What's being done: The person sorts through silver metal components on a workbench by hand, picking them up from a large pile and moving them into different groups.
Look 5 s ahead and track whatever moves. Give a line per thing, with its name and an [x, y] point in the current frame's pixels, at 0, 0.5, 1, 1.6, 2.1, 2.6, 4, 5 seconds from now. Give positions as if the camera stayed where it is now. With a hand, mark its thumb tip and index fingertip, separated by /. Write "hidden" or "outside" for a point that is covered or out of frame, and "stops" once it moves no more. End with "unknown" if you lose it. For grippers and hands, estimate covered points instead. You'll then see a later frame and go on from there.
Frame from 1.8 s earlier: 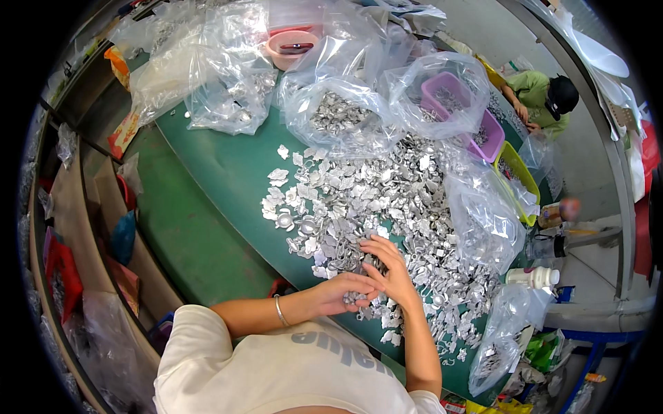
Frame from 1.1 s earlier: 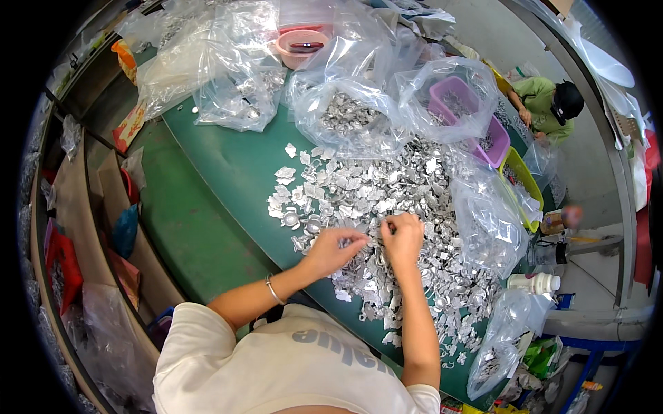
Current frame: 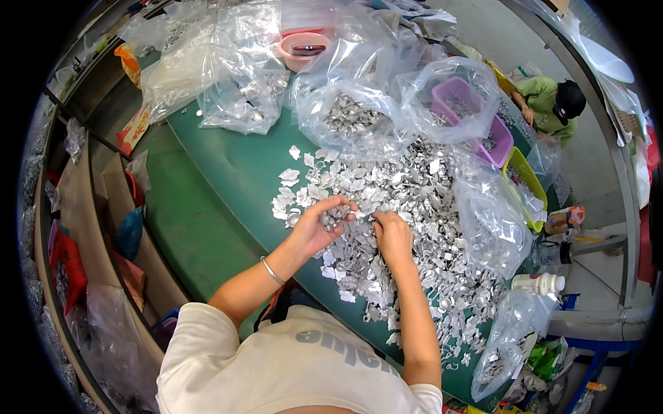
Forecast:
handful of small silver metal parts: [335, 217] [338, 260] [338, 273] [296, 257] [311, 210] [330, 193] [296, 198] [303, 208]
left hand: [337, 198]/[345, 200] [350, 243]/[361, 246] [347, 253]/[355, 260] [308, 240]/[318, 239] [322, 211]/[324, 203] [338, 194]/[339, 187] [310, 195]/[312, 191] [319, 206]/[324, 202]
right hand: [376, 222]/[377, 220] [402, 229]/[399, 217] [357, 229]/[355, 219] [353, 224]/[355, 203] [354, 211]/[356, 210] [356, 198]/[359, 197] [352, 205]/[360, 202] [365, 197]/[369, 198]

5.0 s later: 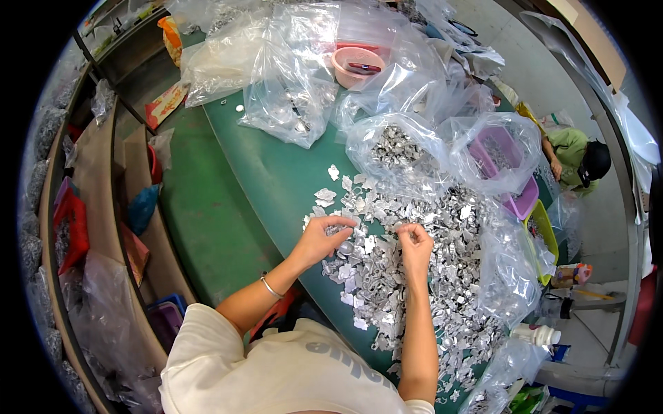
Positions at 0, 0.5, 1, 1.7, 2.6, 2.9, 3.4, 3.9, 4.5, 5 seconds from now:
handful of small silver metal parts: [334, 230] [334, 232] [325, 229] [302, 229] [342, 277] [344, 278] [347, 275] [349, 265] [390, 176] hidden
left hand: [350, 232]/[355, 228] [350, 235]/[355, 231] [343, 230]/[348, 226] [319, 223]/[324, 218] [351, 255]/[354, 263] [354, 257]/[357, 264] [354, 255]/[363, 256] [353, 243]/[364, 244] [395, 155]/[395, 154] [406, 115]/[410, 110]
right hand: [395, 230]/[398, 231] [389, 238]/[392, 236] [398, 228]/[394, 229] [428, 231]/[417, 230] [369, 238]/[371, 226] [382, 214]/[388, 208] [379, 209]/[380, 207] [373, 231]/[380, 228] [407, 286]/[397, 283] [397, 331]/[399, 325]

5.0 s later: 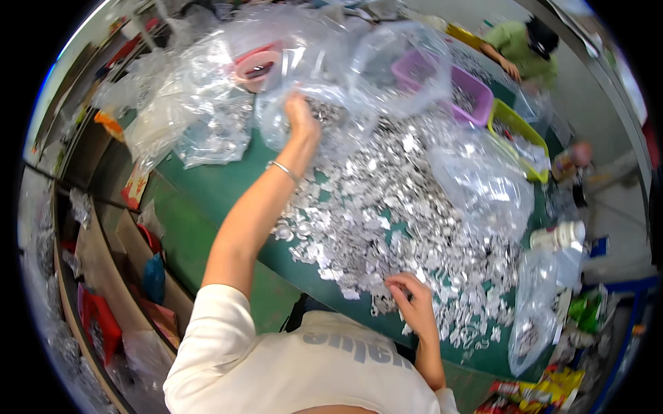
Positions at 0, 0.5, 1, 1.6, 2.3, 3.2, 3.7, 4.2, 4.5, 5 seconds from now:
left hand: [304, 89]/[307, 82] [403, 246]/[421, 229] [376, 264]/[396, 251] [356, 240]/[360, 223] [361, 298]/[375, 280] [344, 265]/[347, 242] [338, 248]/[338, 236] [335, 242]/[336, 230] [327, 233]/[329, 222] [341, 265]/[347, 254]
right hand: [391, 289]/[391, 282] [407, 297]/[430, 278] [362, 307]/[367, 290] [419, 302]/[424, 295] [418, 304]/[421, 299] [403, 287]/[405, 269] [379, 266]/[382, 243] [382, 294]/[376, 271] [401, 305]/[398, 286] [393, 260]/[396, 248]

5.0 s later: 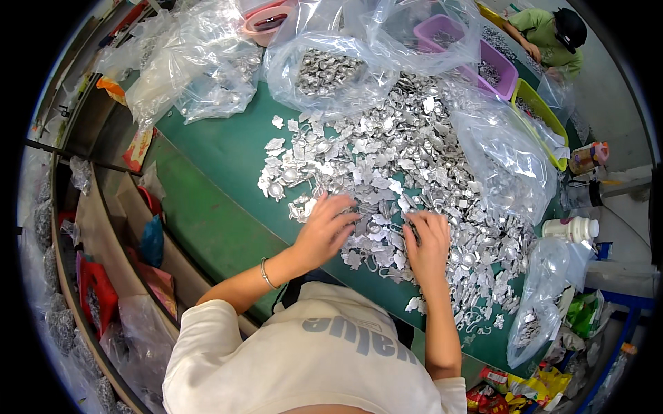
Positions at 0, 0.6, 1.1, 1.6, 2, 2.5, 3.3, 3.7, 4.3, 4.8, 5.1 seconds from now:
small bunch of silver metal parts: hidden [433, 236] hidden hidden hidden [444, 261] hidden hidden hidden hidden hidden
left hand: [350, 230]/[358, 218] [376, 219]/[385, 199] [382, 223]/[395, 213] [414, 205]/[418, 201] [410, 190]/[413, 187] [429, 234]/[444, 221] [397, 231]/[416, 221] [423, 224]/[437, 213] [393, 217]/[407, 206] [385, 204]/[401, 194] [406, 211]/[419, 200]
right hand: [406, 231]/[411, 218] [441, 231]/[437, 224] [429, 204]/[433, 202] [447, 241]/[452, 238] [424, 231]/[434, 219] [455, 243]/[441, 244] [414, 234]/[424, 230] [441, 224]/[444, 222] [440, 249]/[439, 249] [433, 215]/[435, 211] [435, 221]/[439, 214]

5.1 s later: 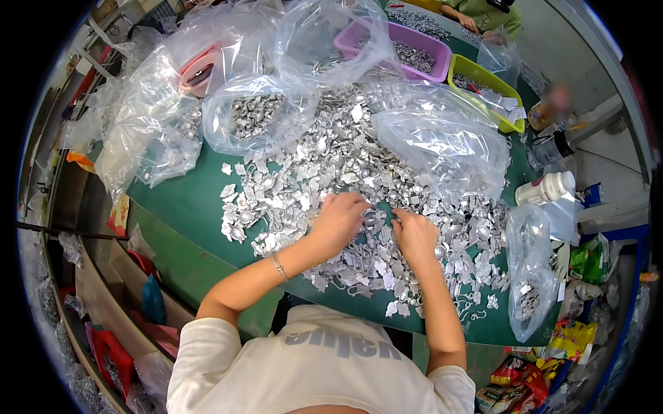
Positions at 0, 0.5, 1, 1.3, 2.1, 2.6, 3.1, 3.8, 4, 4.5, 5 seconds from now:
small bunch of silver metal parts: hidden hidden [425, 228] [403, 249] hidden hidden [400, 235] [341, 273] [319, 265] stops
left hand: [360, 221]/[369, 207] [385, 219]/[382, 214] [386, 209]/[386, 206] [396, 238]/[402, 226] [342, 233]/[345, 224] [345, 228]/[347, 224] [336, 217]/[350, 222] [347, 257]/[360, 256] [327, 245]/[341, 248] [323, 244]/[332, 238] [319, 240]/[334, 246]
right hand: [395, 222]/[397, 214] [400, 224]/[405, 223] [431, 216]/[422, 217] [413, 219]/[397, 222] [380, 236]/[381, 233] [396, 227]/[397, 222] [408, 215]/[396, 221] [356, 247]/[354, 227] [371, 265]/[370, 252] [348, 265]/[344, 234] [383, 207]/[388, 201]

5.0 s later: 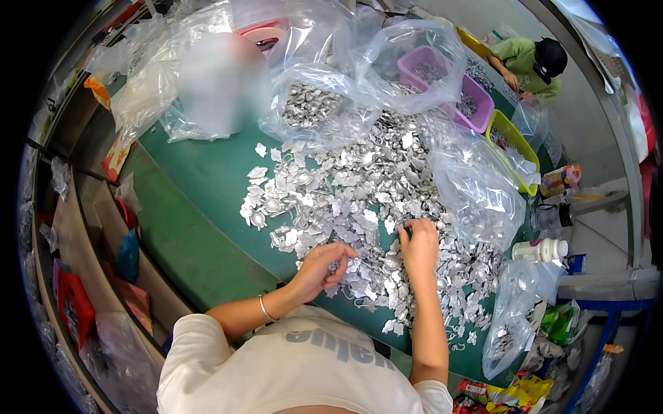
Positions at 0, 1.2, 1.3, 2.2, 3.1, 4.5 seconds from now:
left hand: [341, 248]/[353, 257] [348, 254]/[358, 255] [349, 253]/[358, 253] [337, 169]/[348, 154] [323, 245]/[338, 232] [357, 195]/[356, 183]
right hand: [401, 231]/[407, 227] [543, 150]/[561, 136] [525, 141]/[548, 126] [407, 281]/[406, 272] [383, 220]/[381, 210] [378, 220]/[379, 217]

